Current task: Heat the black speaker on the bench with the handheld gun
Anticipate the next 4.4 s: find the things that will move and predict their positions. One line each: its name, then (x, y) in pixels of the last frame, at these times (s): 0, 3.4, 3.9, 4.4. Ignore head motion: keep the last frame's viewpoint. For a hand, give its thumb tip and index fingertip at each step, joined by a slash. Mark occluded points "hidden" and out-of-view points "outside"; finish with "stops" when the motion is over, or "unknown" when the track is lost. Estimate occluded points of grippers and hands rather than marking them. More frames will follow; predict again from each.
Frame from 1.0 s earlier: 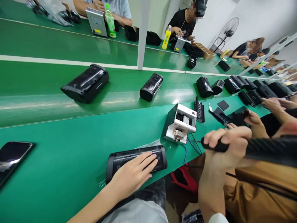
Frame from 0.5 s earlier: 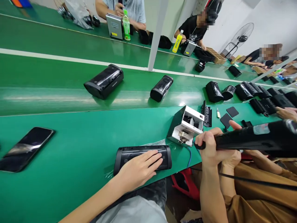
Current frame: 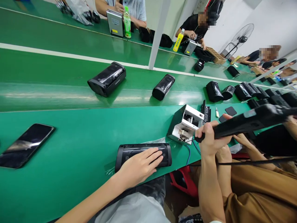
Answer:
black handheld gun tool: (244, 124) (157, 126) (162, 147) (215, 152)
right hand: (204, 123)/(221, 118) (129, 129)/(136, 141) (123, 149)/(138, 147) (184, 145)/(179, 144)

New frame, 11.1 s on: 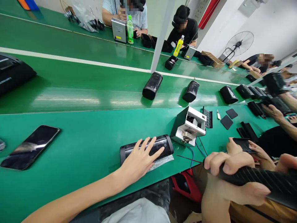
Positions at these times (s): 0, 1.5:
black handheld gun tool: (255, 180) (258, 158)
right hand: (272, 194)/(229, 171) (259, 157)/(229, 150)

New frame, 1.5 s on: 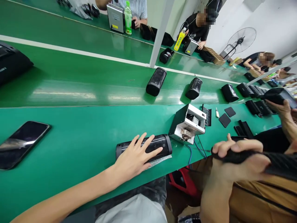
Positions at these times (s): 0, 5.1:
black handheld gun tool: (262, 161) (257, 135)
left hand: (149, 163)/(161, 148) (147, 150)/(154, 144)
right hand: (264, 161)/(230, 151) (226, 124)/(226, 131)

